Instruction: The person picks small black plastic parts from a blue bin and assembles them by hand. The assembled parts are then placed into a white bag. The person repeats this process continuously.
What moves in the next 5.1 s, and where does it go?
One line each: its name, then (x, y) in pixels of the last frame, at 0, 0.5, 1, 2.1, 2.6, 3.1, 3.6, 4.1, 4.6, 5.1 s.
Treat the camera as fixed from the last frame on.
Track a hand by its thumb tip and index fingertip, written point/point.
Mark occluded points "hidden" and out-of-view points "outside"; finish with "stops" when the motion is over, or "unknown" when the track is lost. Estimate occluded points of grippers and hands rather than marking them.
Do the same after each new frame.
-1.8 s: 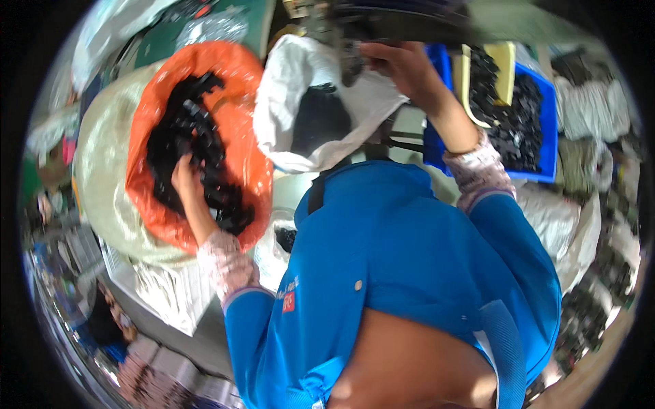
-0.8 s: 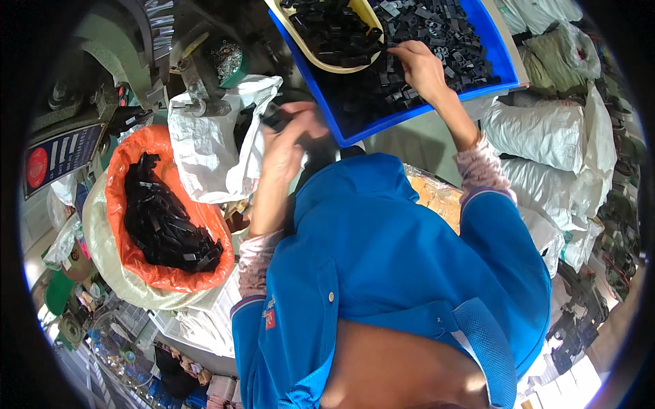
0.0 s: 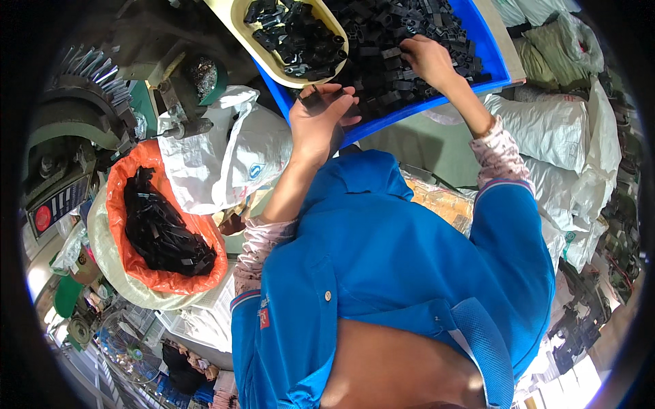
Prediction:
curved black plastic lever: (315, 102) (304, 109) (276, 134) (224, 137) (249, 146) (266, 166) (266, 162) (253, 137) (219, 146) (206, 149)
small black plastic clip: (394, 52) (332, 92) (291, 113) (255, 106) (261, 93) (261, 113) (260, 131) (259, 127) (223, 142) (208, 145)
black plastic end piece: hidden hidden hidden hidden hidden hidden hidden hidden (274, 2) (208, 123)
left hand: (346, 99)/(339, 84) (335, 105)/(324, 87) (300, 119)/(282, 101) (240, 125)/(238, 119) (235, 142)/(249, 129) (266, 152)/(266, 132) (268, 146)/(266, 133) (265, 144)/(253, 144) (230, 149)/(223, 158) (215, 156)/(209, 164)
right hand: (407, 53)/(404, 46) (360, 74)/(353, 70) (293, 104)/(281, 88) (267, 96)/(265, 91) (272, 82)/(268, 83) (260, 98)/(256, 96) (261, 128)/(262, 122) (260, 122)/(262, 120) (271, 5)/outside (212, 117)/(209, 111)

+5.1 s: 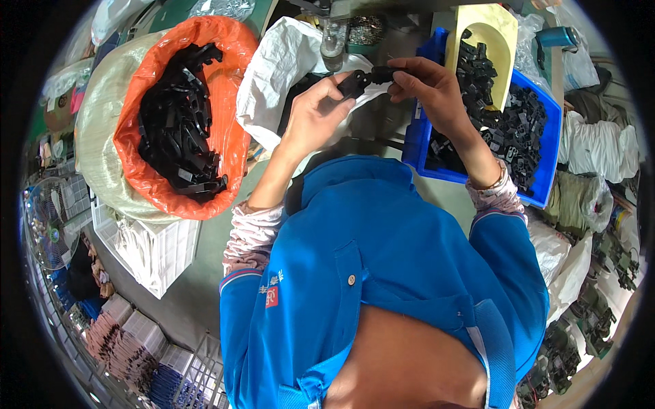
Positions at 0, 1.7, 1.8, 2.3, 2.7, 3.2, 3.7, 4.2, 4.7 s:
curved black plastic lever: (348, 88) (326, 41) (328, 40) (319, 43) (329, 37) (373, 32) (337, 49) hidden hidden
small black plastic clip: (354, 88) (332, 42) (334, 41) (327, 42) (337, 33) hidden hidden hidden hidden
black plastic end piece: (383, 75) (349, 37) (349, 37) (351, 41) (357, 28) hidden hidden hidden hidden
curved black plastic lever: hidden hidden hidden hidden hidden (191, 100) (230, 98) (365, 122) (450, 156)
left hand: (350, 102)/(338, 102) (323, 54)/(322, 39) (323, 54)/(317, 42) (315, 59)/(308, 49) (325, 63)/(319, 42) (198, 100)/(188, 98) (210, 93)/(219, 75) (382, 108)/(381, 105) (471, 151)/(466, 142)
right hand: (399, 77)/(389, 66) (353, 44)/(351, 39) (353, 45)/(351, 39) (372, 39)/(367, 31) (383, 40)/(384, 33) (378, 24)/(373, 21) (330, 28)/(328, 30) (471, 158)/(475, 144) (472, 171)/(477, 160)

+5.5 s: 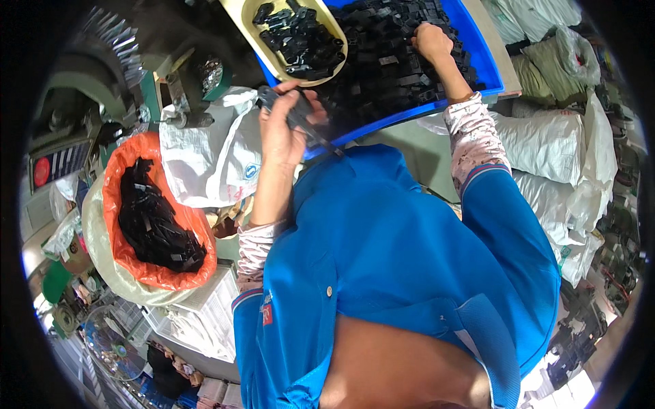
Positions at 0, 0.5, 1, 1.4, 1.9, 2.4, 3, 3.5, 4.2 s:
curved black plastic lever: (295, 116) (283, 135) (312, 133) (336, 105) (313, 108) (325, 106) (335, 111) (369, 109) (327, 102)
small metal spring: hidden hidden (408, 37) (364, 92) (341, 91) (352, 99) (362, 104) (418, 69) (365, 81)
small black plastic clip: (304, 106) (290, 123) hidden hidden hidden hidden hidden (383, 104) (352, 92)
left hand: (291, 94)/(296, 84) (277, 114)/(282, 103) (316, 109)/(320, 97) (363, 97)/(359, 89) (331, 92)/(335, 92) (346, 94)/(348, 94) (359, 104)/(359, 104) (384, 81)/(387, 89) (359, 102)/(351, 85)
right hand: (416, 38)/(418, 36) (407, 41)/(405, 32) (409, 46)/(408, 40) (371, 91)/(366, 99) (347, 86)/(339, 82) (359, 96)/(355, 95) (366, 104)/(361, 98) (421, 66)/(421, 59) (373, 77)/(368, 75)

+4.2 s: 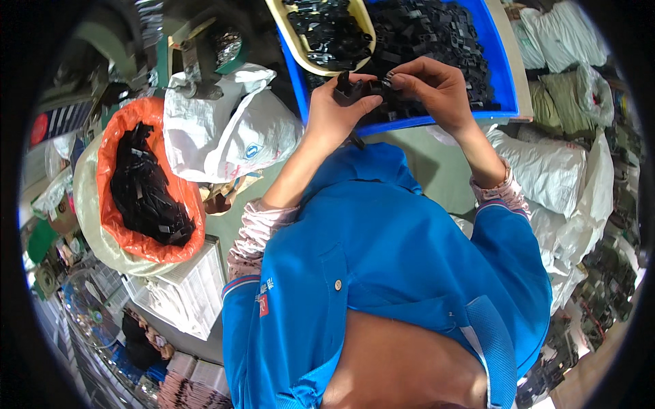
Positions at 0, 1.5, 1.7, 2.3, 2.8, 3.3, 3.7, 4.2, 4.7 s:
curved black plastic lever: (346, 94) (241, 113) (233, 118) (277, 142) (284, 135) (283, 106) (294, 105) (253, 97) (203, 112)
small metal spring: (388, 81) (268, 97) (271, 89) (284, 103) hidden hidden hidden hidden hidden
small black plastic clip: (372, 89) (281, 90) (286, 82) (287, 85) (287, 104) (294, 102) (305, 104) (259, 95) (207, 109)
black plastic end piece: hidden hidden hidden hidden hidden hidden (372, 38) (318, 52) (215, 88)
left hand: (378, 100)/(373, 82) (267, 103)/(262, 99) (250, 105)/(251, 98) (277, 123)/(284, 106) (285, 118)/(289, 107) (294, 121)/(284, 110) (295, 116)/(290, 112) (259, 106)/(253, 111) (216, 123)/(204, 127)
right hand: (398, 78)/(392, 75) (294, 89)/(286, 79) (298, 77)/(293, 71) (294, 72)/(285, 70) (290, 98)/(293, 99) (295, 95)/(303, 97) (369, 40)/(372, 27) (329, 48)/(326, 38) (224, 90)/(215, 78)

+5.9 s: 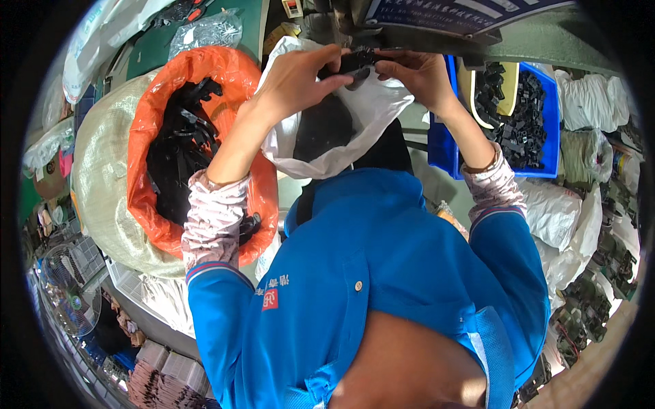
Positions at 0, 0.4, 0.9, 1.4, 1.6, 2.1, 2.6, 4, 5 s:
curved black plastic lever: (346, 64) (345, 65) (361, 63) (389, 36) (374, 53) (358, 56) hidden hidden hidden
small black plastic clip: (354, 63) (354, 65) (370, 61) hidden hidden hidden hidden hidden hidden
black plastic end piece: (375, 57) (379, 59) (394, 53) hidden hidden hidden hidden hidden hidden
curved black plastic lever: hidden hidden hidden (203, 130) (210, 155) (286, 162) (359, 157) (467, 164) (405, 138)
small black plastic clip: hidden hidden hidden hidden hidden hidden hidden (486, 154) (432, 127)
small metal spring: hidden hidden hidden hidden hidden hidden hidden (514, 140) (430, 122)
left hand: (346, 79)/(336, 64) (341, 83)/(326, 72) (360, 89)/(346, 72) (226, 144)/(211, 141) (219, 156)/(209, 149) (287, 155)/(250, 124) (356, 158)/(355, 128) (485, 156)/(486, 140) (430, 133)/(420, 115)
right hand: (379, 66)/(375, 53) (382, 53)/(372, 36) (386, 42)/(379, 22) (382, 33)/(380, 25) (381, 47)/(379, 42) (360, 55)/(350, 51) (399, 115)/(394, 105) (515, 145)/(515, 140) (452, 133)/(437, 119)

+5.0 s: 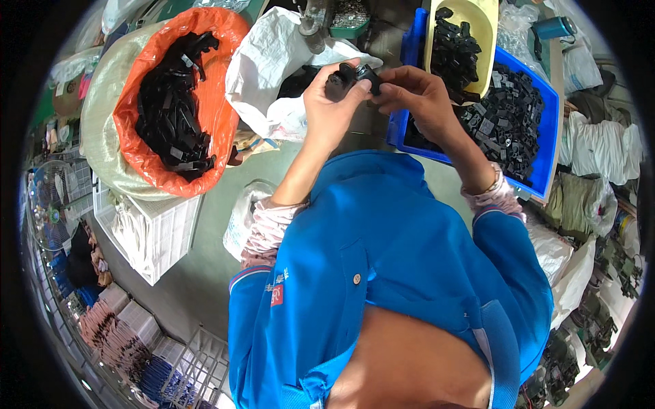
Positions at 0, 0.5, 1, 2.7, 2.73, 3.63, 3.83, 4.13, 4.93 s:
curved black plastic lever: (337, 86) (332, 87) (328, 76) (359, 128) (359, 128) (367, 97) (372, 97) (374, 99) (350, 79)
small black plastic clip: (368, 79) (373, 76) (369, 77) (383, 92) (383, 92) (379, 98) (382, 97) (382, 101) (357, 79)
small metal spring: (366, 74) (360, 76) (354, 77) (375, 104) (375, 104) hidden hidden hidden hidden
left hand: (364, 83)/(356, 66) (356, 84)/(350, 75) (352, 79)/(349, 73) (367, 115)/(373, 104) (367, 115)/(373, 104) (377, 107)/(369, 85) (384, 110)/(373, 89) (375, 113)/(364, 107) (352, 94)/(331, 95)
right hand: (388, 86)/(379, 76) (390, 78)/(380, 71) (387, 77)/(379, 68) (391, 85)/(386, 81) (391, 85)/(385, 82) (386, 95)/(383, 103) (391, 95)/(391, 100) (408, 105)/(406, 102) (430, 82)/(427, 68)

